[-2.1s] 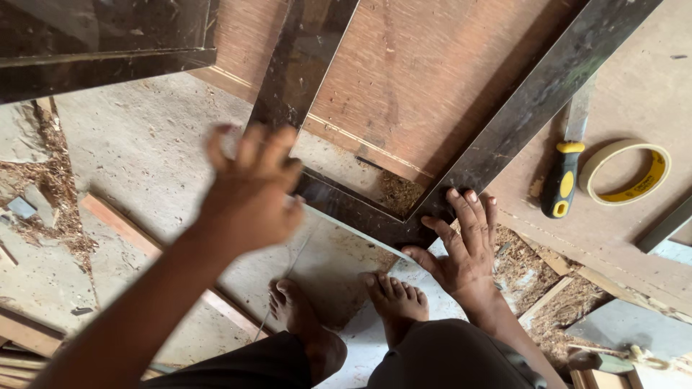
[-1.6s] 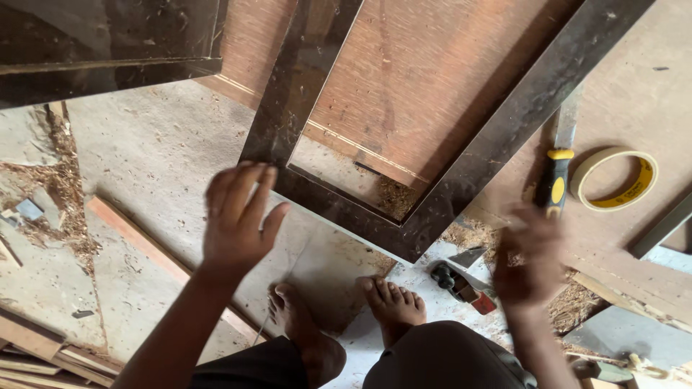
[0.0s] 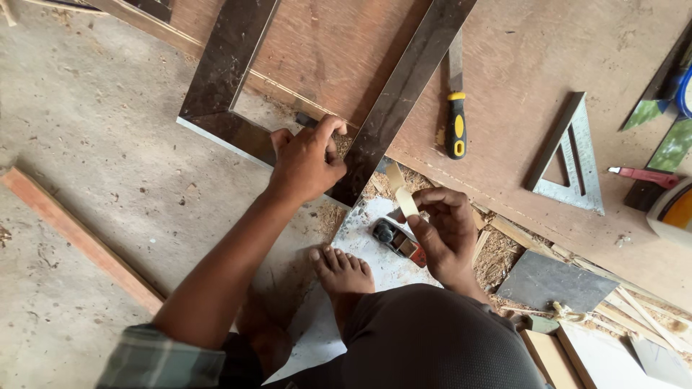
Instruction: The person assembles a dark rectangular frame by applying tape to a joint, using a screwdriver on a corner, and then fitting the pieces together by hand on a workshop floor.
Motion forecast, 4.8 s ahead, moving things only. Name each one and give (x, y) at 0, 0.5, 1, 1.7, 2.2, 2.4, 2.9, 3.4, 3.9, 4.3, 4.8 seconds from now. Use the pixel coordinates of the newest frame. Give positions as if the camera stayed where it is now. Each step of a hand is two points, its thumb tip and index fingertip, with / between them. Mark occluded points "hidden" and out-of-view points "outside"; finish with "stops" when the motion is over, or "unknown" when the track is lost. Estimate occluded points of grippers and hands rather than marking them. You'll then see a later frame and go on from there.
roll of masking tape: (401, 192) (409, 190) (388, 199) (391, 205) (380, 181) (378, 173) (365, 177) (378, 210) (388, 203) stops
dark rectangular wooden frame: (391, 103) (385, 112) (382, 122) (382, 93) stops
strip of masking tape: hidden hidden hidden hidden hidden hidden hidden (295, 162) (296, 145) stops
left hand: (334, 163)/(342, 131) (324, 200)/(327, 167) (322, 204)/(331, 175) (301, 171)/(307, 161) (349, 172)/(347, 151) (365, 184)/(356, 155) (351, 180)/(340, 137) (227, 118)/(202, 100) (231, 108)/(203, 94) (235, 108)/(205, 97) (239, 107)/(206, 93)
right hand: (414, 219)/(425, 198) (411, 209)/(410, 202) (392, 221)/(388, 212) (396, 223)/(396, 215) (387, 217)/(403, 199) (378, 207)/(394, 194) (369, 202)/(376, 189) (369, 199)/(367, 192) (366, 176)/(376, 179) stops

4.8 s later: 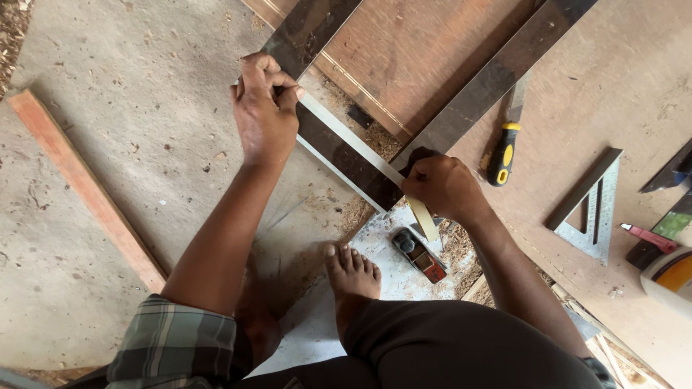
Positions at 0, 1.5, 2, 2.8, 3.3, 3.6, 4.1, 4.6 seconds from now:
roll of masking tape: (423, 217) (420, 215) (491, 166) (581, 145) stops
strip of masking tape: (349, 137) (338, 125) (335, 121) (335, 126) (333, 127) (334, 130) (336, 136) (330, 125)
left hand: (298, 86)/(275, 64) (385, 160)/(362, 123) (382, 158)/(358, 132) (365, 190)/(377, 170) (368, 191)/(379, 179) (357, 185)/(366, 166) (299, 155)/(315, 107) (332, 168)/(352, 144)
right hand: (408, 182)/(416, 190) (401, 185)/(412, 183) (438, 172)/(436, 170) (487, 172)/(499, 167) (381, 177)/(413, 174) stops

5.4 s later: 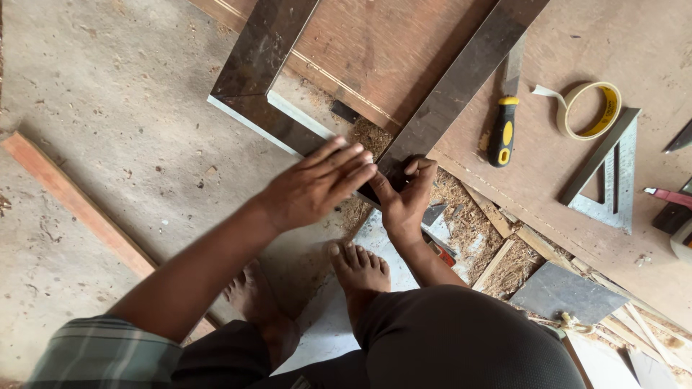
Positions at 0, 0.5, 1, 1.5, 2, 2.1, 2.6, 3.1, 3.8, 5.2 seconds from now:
dark rectangular wooden frame: (449, 97) (449, 97) (449, 97) (449, 97) (449, 97) (449, 97) (449, 97) (449, 97) (475, 60) hidden
strip of masking tape: (315, 125) (320, 138) (310, 127) (322, 135) (320, 132) (321, 131) (310, 121) (315, 127) (315, 127) hidden
left hand: (344, 179)/(369, 161) (268, 134)/(290, 104) (359, 205)/(381, 149) (274, 150)/(310, 98) (259, 136)/(279, 76) (260, 136)/(283, 76) (346, 187)/(405, 161) (235, 104)/(274, 61) (279, 73)/(237, 60) unknown
right hand: (373, 174)/(408, 171) (369, 173)/(408, 172) (372, 171)/(409, 170) (371, 169)/(410, 169) (370, 168)/(410, 168) (370, 167)/(410, 167) (383, 166)/(413, 166) (370, 162)/(408, 156) (374, 163)/(413, 129) unknown

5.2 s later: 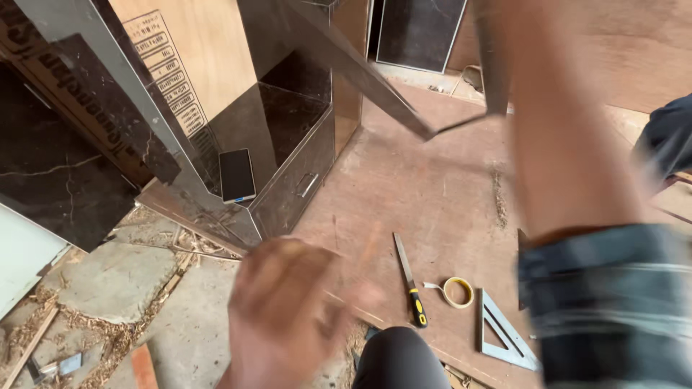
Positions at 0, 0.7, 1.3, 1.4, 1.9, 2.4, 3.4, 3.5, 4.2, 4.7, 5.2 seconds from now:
dark rectangular wooden frame: (400, 97) (443, 206) (431, 206) (423, 195) (463, 221) (552, 269) (457, 225) (452, 228) (460, 240) stops
dark mitred laminate strip: hidden (553, 238) (553, 238) (553, 238) (553, 238) (553, 238) (553, 238) (553, 238) (553, 238) (553, 238) (561, 263)
left hand: (363, 278)/(338, 243) (276, 250)/(235, 239) (336, 250)/(320, 244) (338, 232)/(314, 212) (392, 233)/(375, 206) (489, 275)/(466, 248) (388, 199)/(371, 174) (389, 203)/(372, 177) (424, 305)/(423, 304) (423, 355)/(424, 351) (365, 318)/(370, 314)
right hand: (429, 26)/outside (482, 197)/(470, 174) (438, 180)/(433, 174) (434, 158)/(430, 154) (486, 160)/(482, 159) (570, 176)/(576, 179) (498, 156)/(498, 157) (496, 170)/(502, 169) outside outside (542, 299)/(563, 293)

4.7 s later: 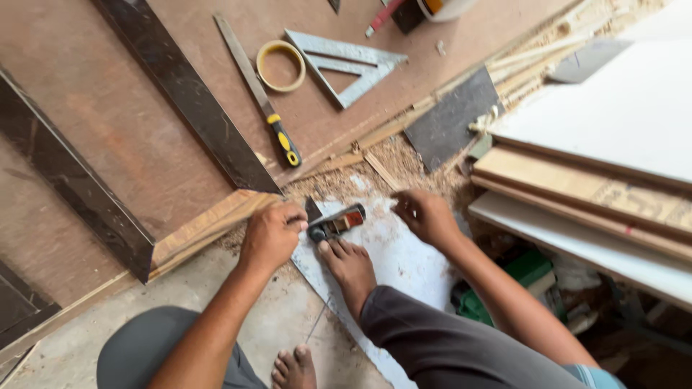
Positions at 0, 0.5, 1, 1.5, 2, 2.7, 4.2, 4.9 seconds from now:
dark mitred laminate strip: (334, 5) outside (305, 6) (172, 220) (196, 224) (186, 236) stops
left hand: (303, 222)/(300, 217) (231, 259)/(234, 245) (313, 272)/(314, 250) (262, 242)/(258, 223) (230, 241)/(230, 217) (252, 239)/(237, 214) (258, 240)/(241, 217) (258, 238)/(243, 219)
right hand: (394, 211)/(397, 204) (337, 26)/outside (351, 33)/(347, 22) (280, 200)/(274, 197) (289, 214)/(272, 207) (286, 213)/(274, 210) (300, 208)/(288, 204) (294, 209)/(287, 205)

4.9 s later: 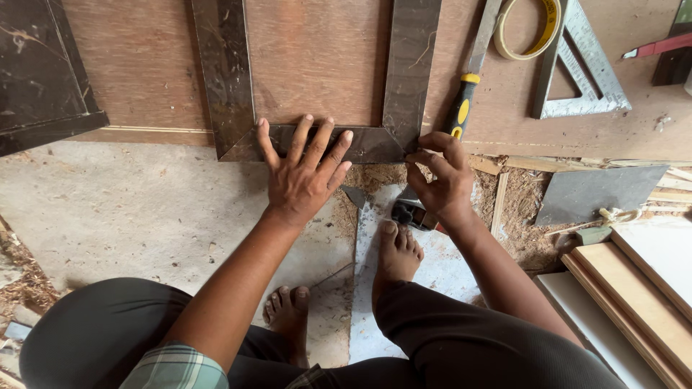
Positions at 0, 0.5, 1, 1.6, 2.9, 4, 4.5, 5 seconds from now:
left hand: (349, 163)/(350, 135) (343, 163)/(356, 129) (314, 184)/(328, 139) (313, 181)/(329, 137) (308, 180)/(333, 140) (310, 180)/(334, 138) (317, 177)/(322, 134) (280, 193)/(319, 140)
right hand: (409, 164)/(409, 157) (413, 168)/(387, 142) (413, 167)/(384, 145) (404, 174)/(384, 151) (417, 159)/(387, 140) (410, 154)/(388, 142) (406, 169)/(383, 149) (417, 157)/(410, 132)

